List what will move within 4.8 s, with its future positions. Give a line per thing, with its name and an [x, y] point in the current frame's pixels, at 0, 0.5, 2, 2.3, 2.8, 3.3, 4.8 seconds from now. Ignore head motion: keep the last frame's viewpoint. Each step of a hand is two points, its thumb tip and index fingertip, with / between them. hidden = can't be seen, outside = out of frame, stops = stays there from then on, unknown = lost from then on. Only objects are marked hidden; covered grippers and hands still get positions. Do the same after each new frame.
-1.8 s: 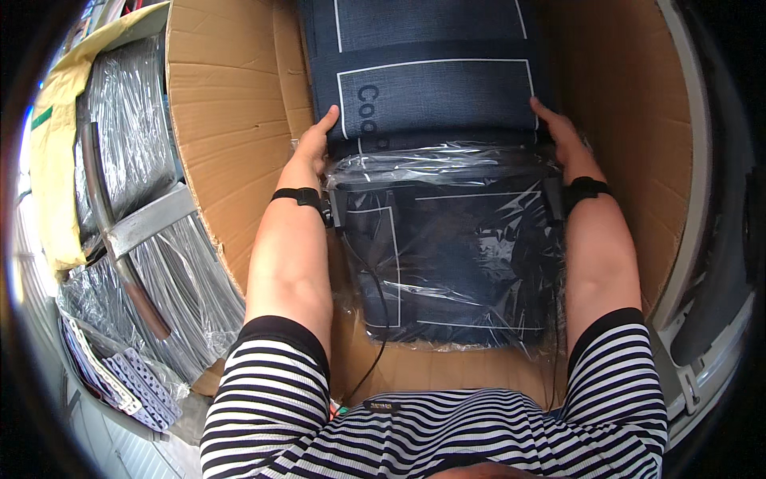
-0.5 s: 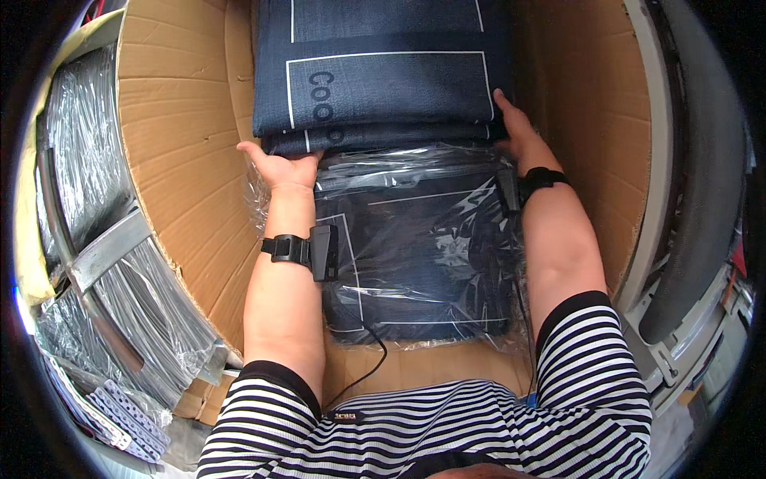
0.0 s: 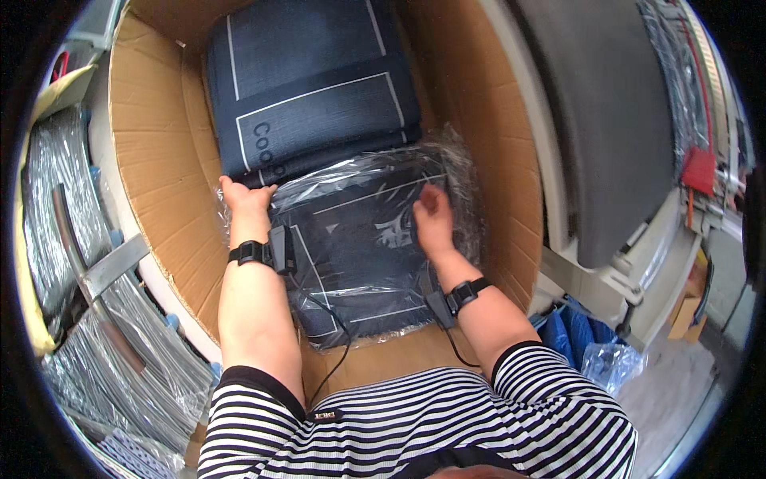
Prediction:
clear plastic film strip: hidden [656, 273] [655, 264] [653, 264] [652, 257] [654, 257] [643, 268]
left hand: [228, 166]/[246, 169] [313, 279]/[310, 263] [487, 374]/[476, 339] [494, 377]/[487, 342] [495, 374]/[490, 338] [495, 372]/[490, 337] [498, 364]/[494, 332]
right hand: [415, 201]/[425, 185] [434, 322]/[433, 302] [665, 249]/[657, 249] [661, 249]/[653, 251] [656, 245]/[652, 246] [656, 247]/[653, 248] [646, 265]/[644, 262]

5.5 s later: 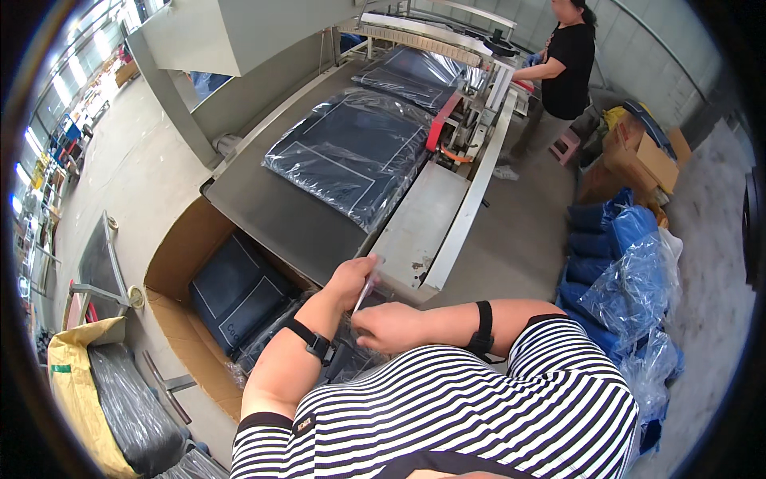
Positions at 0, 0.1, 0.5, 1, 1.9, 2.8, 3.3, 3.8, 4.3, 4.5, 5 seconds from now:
plastic-wrapped navy mat: [349, 153] [349, 153] [349, 153] [349, 153] [268, 248] [243, 389] [297, 363] stops
clear plastic film strip: [366, 287] [367, 291] [368, 295] [380, 304] [402, 289] [420, 317] [423, 317] [352, 328] hidden hidden hidden
left hand: [374, 258]/[386, 264] [377, 265]/[387, 273] [350, 325]/[352, 329] [274, 307]/[291, 305] [211, 281]/[221, 272] [222, 398]/[225, 386] [301, 410]/[288, 404] [250, 368]/[243, 363] [229, 337]/[236, 348] [236, 337]/[237, 357] [230, 340]/[239, 350]
right hand: [361, 341]/[364, 328] [362, 353]/[361, 343] [399, 228]/[379, 235] [369, 256]/[375, 248] [383, 283]/[388, 275] [396, 276]/[401, 267] [406, 270]/[412, 264] [340, 372]/[346, 359] [278, 311]/[285, 308] [281, 311]/[288, 308] [291, 288]/[307, 284]

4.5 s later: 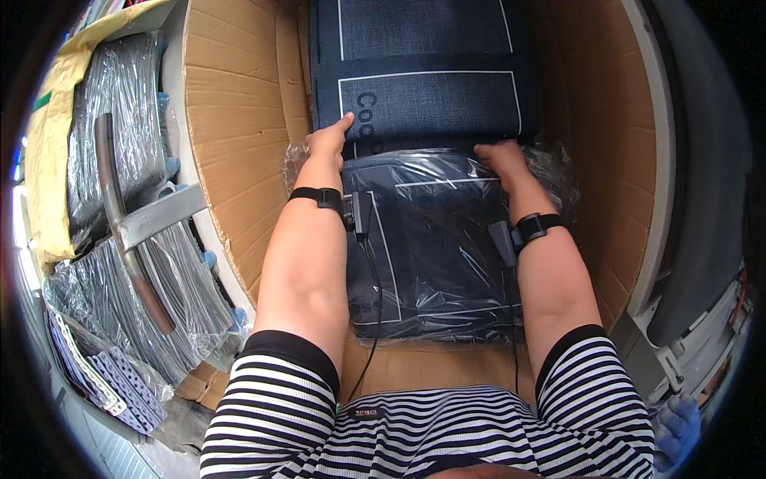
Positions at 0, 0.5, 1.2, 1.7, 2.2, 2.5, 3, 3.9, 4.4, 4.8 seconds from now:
stack of folded navy mats: [425, 60] [421, 65] [432, 51] [417, 55] [421, 50] [427, 53] [432, 64] [425, 69] [448, 123] [477, 405]
plastic-wrapped navy mat: [431, 245] [431, 245] [416, 246] [421, 241] [421, 250] [426, 243] stops
left hand: [351, 112]/[321, 136] [338, 115]/[334, 132] [335, 52]/[338, 62] [312, 115]/[319, 115] [378, 117]/[352, 104] [361, 84]/[359, 82] [334, 125]/[341, 119] [327, 81]/[328, 93] [286, 167]/[283, 125] [268, 384]/[271, 317]
right hand: [472, 146]/[478, 145] [518, 135]/[528, 141] [524, 144]/[532, 145] [482, 182]/[505, 149] [422, 173]/[426, 165] [484, 119]/[427, 115] [586, 158]/[553, 144] [515, 94]/[503, 96] [558, 213]/[548, 182] [554, 397]/[558, 339]

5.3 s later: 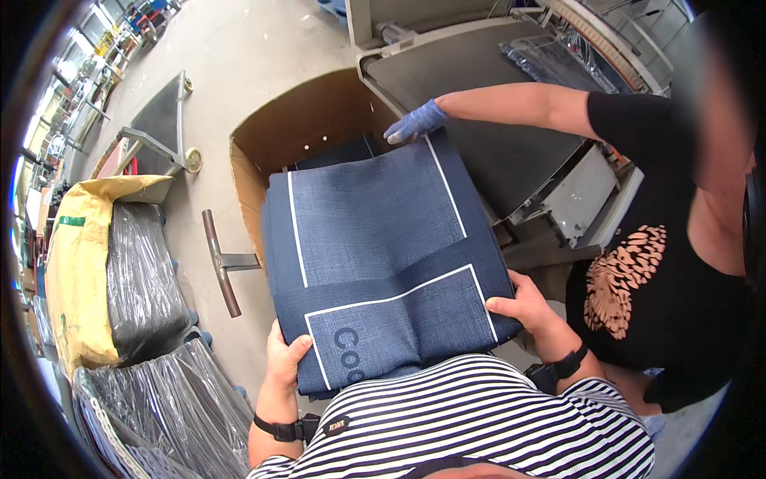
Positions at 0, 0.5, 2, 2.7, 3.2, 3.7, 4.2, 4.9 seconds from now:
stack of folded navy mats: [383, 263] [493, 290] [701, 352] stops
stack of folded navy mats: [337, 153] [337, 153] [337, 153] [342, 200] [342, 203] [342, 202] [334, 190] [379, 247]
left hand: [310, 336]/[302, 309] [378, 353]/[364, 302] [322, 256]/[323, 259] [319, 245]/[317, 250] [315, 246]/[323, 251] [316, 246]/[321, 249] [282, 215]/[290, 220] [323, 337]/[335, 339]
right hand: [488, 303]/[483, 276] [569, 356]/[569, 324] [459, 280]/[457, 265] [399, 193]/[408, 189] [391, 200]/[399, 205] [389, 199]/[394, 204] [376, 162]/[380, 171] [439, 279]/[440, 284]

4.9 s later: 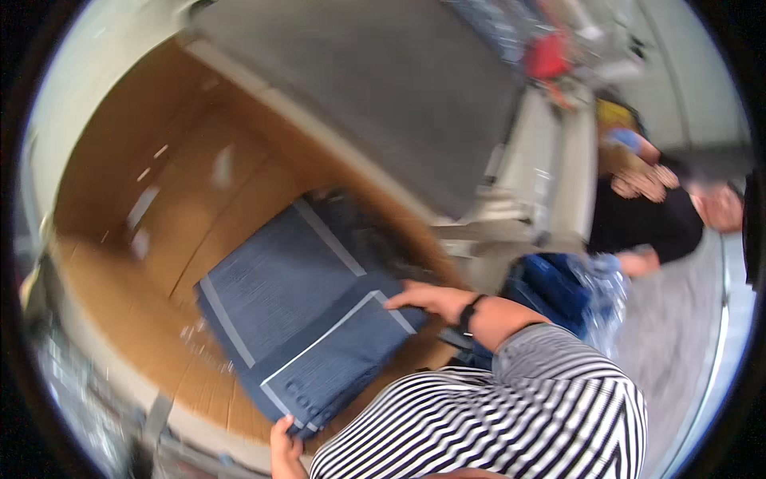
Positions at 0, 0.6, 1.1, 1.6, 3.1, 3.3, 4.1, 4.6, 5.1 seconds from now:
stack of folded navy mats: [309, 314] [445, 418] hidden [705, 396] [731, 283] [731, 283] hidden hidden hidden
left hand: [288, 415]/[296, 401] [264, 470]/[272, 447] outside [577, 475]/[572, 438] [515, 346]/[494, 321] [501, 360]/[484, 338] [410, 355]/[413, 338] [465, 311]/[463, 294] [498, 357]/[482, 348]
right hand: [393, 303]/[385, 295] [464, 362]/[445, 302] [623, 429]/[628, 394] [644, 380]/[649, 352] [592, 300]/[582, 294] [590, 304]/[578, 296] [549, 340]/[538, 334] [541, 332]/[531, 329] [562, 282]/[555, 280]

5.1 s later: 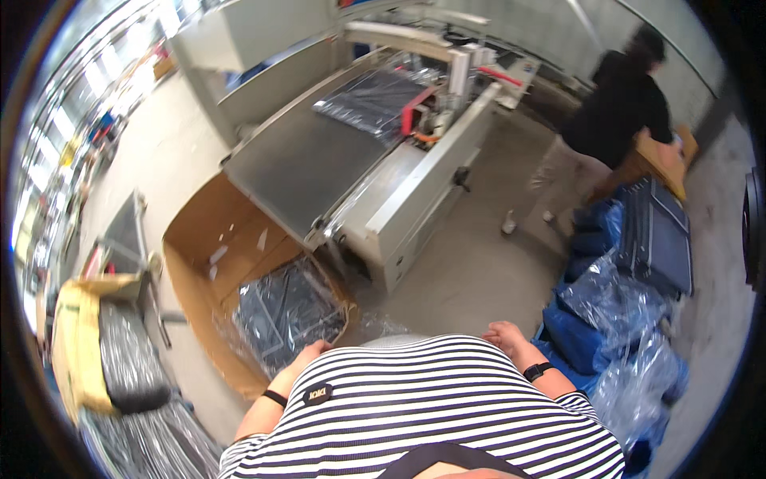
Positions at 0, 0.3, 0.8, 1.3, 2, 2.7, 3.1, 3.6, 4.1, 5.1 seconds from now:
clear plastic film strip: [353, 204] [353, 204] [352, 231] [366, 231] [359, 234] [350, 232] [366, 241] [373, 233] [363, 237] [356, 239]
left hand: [334, 352]/[330, 345] [328, 353]/[323, 347] [341, 237]/[340, 241] [355, 241]/[355, 247] [345, 251]/[347, 255] [339, 244]/[345, 239] [348, 255]/[350, 252] [354, 257]/[350, 258] [349, 250]/[338, 252] [342, 246]/[335, 248]
right hand: [490, 322]/[488, 322] [454, 282]/[452, 283] [393, 266]/[393, 265] [370, 202]/[364, 209] [370, 203]/[367, 205] [375, 202]/[371, 208] [382, 201]/[373, 209] [373, 181]/[379, 184] [365, 191]/[375, 185] [362, 194]/[373, 188]

